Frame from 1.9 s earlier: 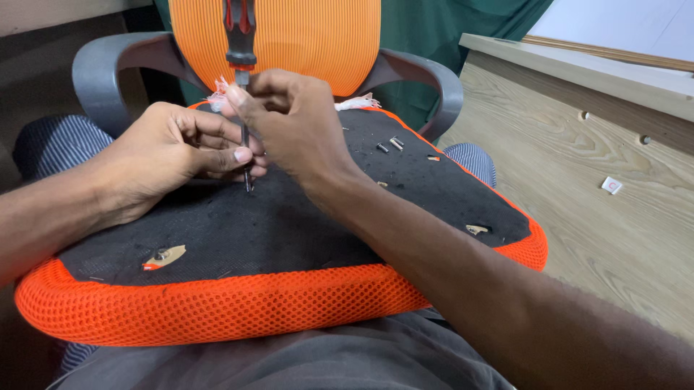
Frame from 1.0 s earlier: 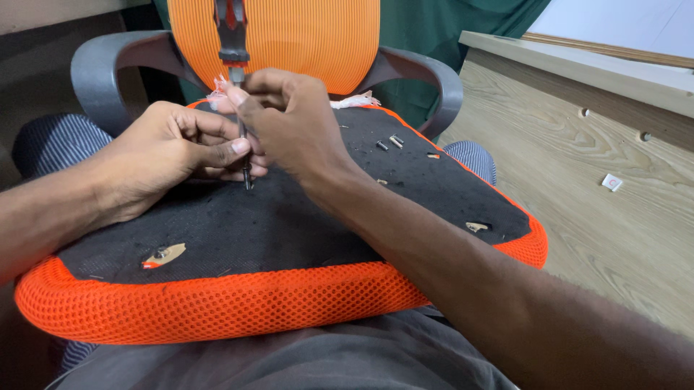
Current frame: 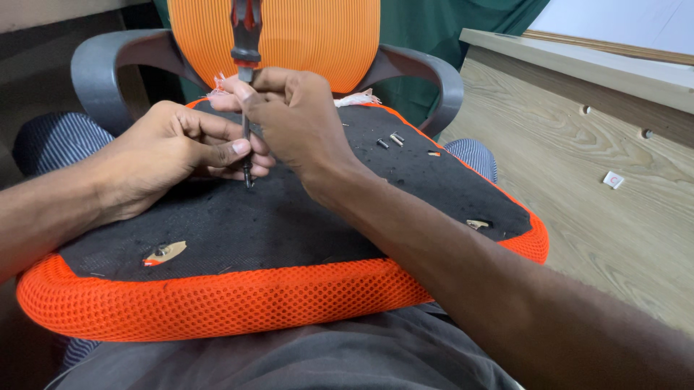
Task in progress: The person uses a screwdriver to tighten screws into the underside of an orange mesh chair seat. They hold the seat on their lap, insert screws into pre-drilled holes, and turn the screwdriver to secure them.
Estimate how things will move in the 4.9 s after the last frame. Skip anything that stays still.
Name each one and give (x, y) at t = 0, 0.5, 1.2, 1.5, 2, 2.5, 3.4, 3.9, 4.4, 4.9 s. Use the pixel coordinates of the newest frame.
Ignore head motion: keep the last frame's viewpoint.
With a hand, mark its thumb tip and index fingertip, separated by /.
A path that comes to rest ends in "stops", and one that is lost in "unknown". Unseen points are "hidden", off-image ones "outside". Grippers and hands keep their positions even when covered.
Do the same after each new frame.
left hand: (244, 143)/(262, 149) (242, 147)/(259, 150) (241, 152)/(257, 150) (243, 151)/(259, 149) (243, 151)/(260, 150) (245, 150)/(258, 155) (244, 149)/(263, 150) (244, 149)/(262, 152) (246, 155)/(263, 153) (245, 157)/(263, 152)
right hand: (233, 86)/(231, 108) (234, 87)/(227, 98) (227, 94)/(233, 109) (237, 93)/(233, 95) (237, 89)/(230, 94) (231, 97)/(236, 102) (238, 74)/(229, 71) (242, 93)/(235, 98) (237, 95)/(231, 99) (246, 98)/(233, 98)

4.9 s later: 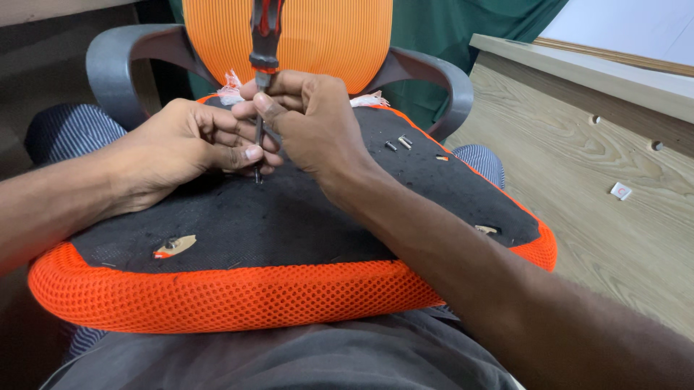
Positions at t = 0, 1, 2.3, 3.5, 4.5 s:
right hand: (257, 95)/(245, 94) (243, 91)/(243, 106) (249, 94)/(251, 99) (252, 98)/(245, 88) (245, 105)/(253, 107)

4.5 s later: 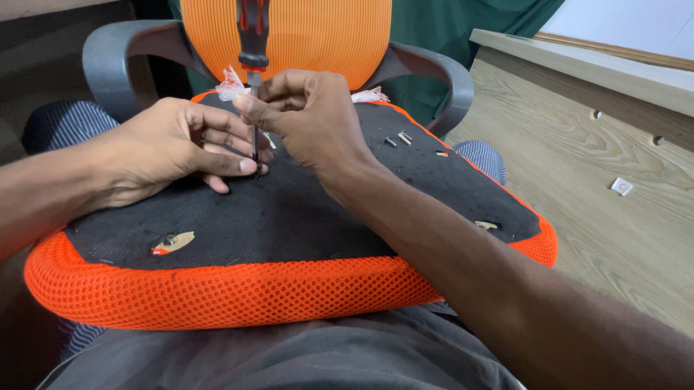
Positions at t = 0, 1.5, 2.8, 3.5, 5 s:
red and black screwdriver: (254, 76) (263, 79) (266, 77) (266, 80) (273, 84)
left hand: (248, 158)/(258, 146) (262, 139)/(266, 147) (261, 148)/(268, 153) stops
right hand: (243, 102)/(252, 105) (254, 107)/(261, 103) (249, 104)/(258, 103) (268, 102)/(254, 93) (261, 108)/(261, 104)

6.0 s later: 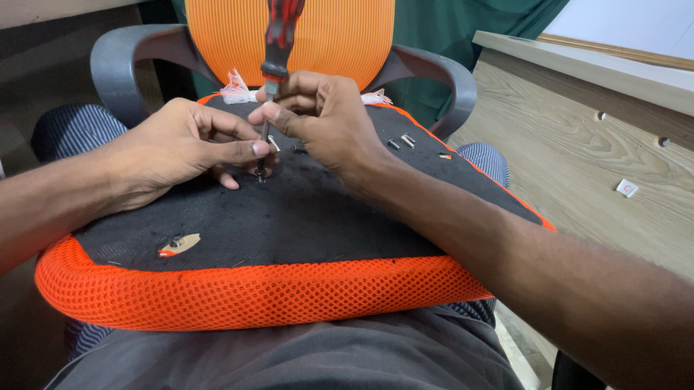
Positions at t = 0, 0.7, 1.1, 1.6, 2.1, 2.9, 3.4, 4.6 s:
right hand: (263, 109)/(259, 98) (261, 113)/(271, 110) (260, 110)/(257, 106) (262, 113)/(250, 104) (257, 116)/(251, 101) (257, 122)/(264, 113) (260, 114)/(263, 107) (260, 113)/(256, 100)

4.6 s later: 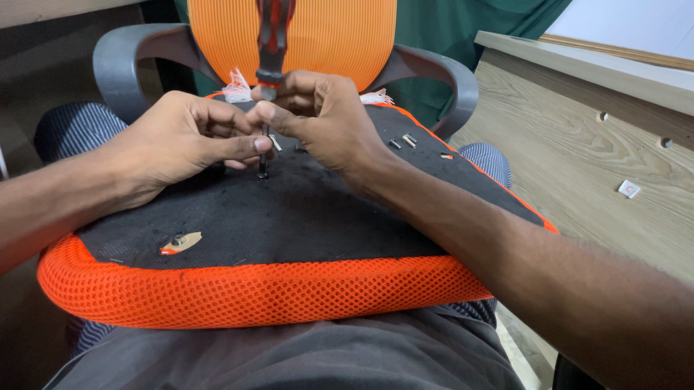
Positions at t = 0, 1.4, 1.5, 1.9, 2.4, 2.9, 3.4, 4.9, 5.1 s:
right hand: (261, 111)/(258, 98) (260, 116)/(259, 102) (263, 121)/(272, 112) (263, 115)/(258, 105) (262, 120)/(257, 113) (266, 110)/(256, 103) (264, 114)/(256, 105) (264, 122)/(259, 105) (267, 122)/(264, 112)

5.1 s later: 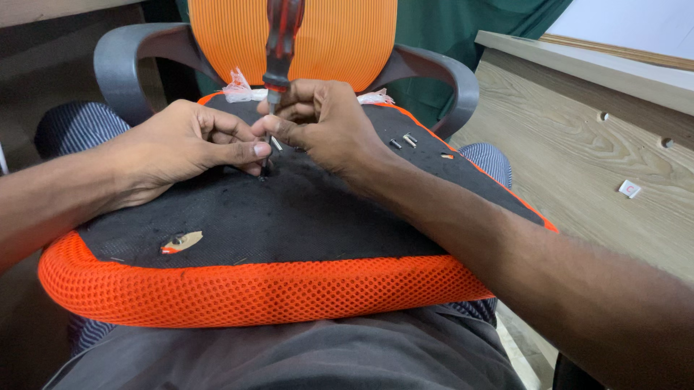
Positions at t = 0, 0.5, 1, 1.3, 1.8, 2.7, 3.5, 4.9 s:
red and black screwdriver: (274, 93) (273, 94) (281, 89) (278, 91) (267, 86) (256, 88) (447, 83) (440, 106)
left hand: (258, 155)/(265, 156) (260, 155)/(265, 159) (262, 162)/(266, 160) (267, 158)/(266, 162) (264, 160)/(262, 162) (261, 162)/(265, 165) (307, 205)/(315, 176) (268, 144)/(265, 144)
right hand: (268, 122)/(265, 112) (267, 123)/(263, 109) (263, 85)/(258, 79) (287, 57)/(262, 49) (251, 53)/(246, 53) (242, 63)/(239, 57) (436, 78)/(443, 75) (434, 86)/(429, 104)

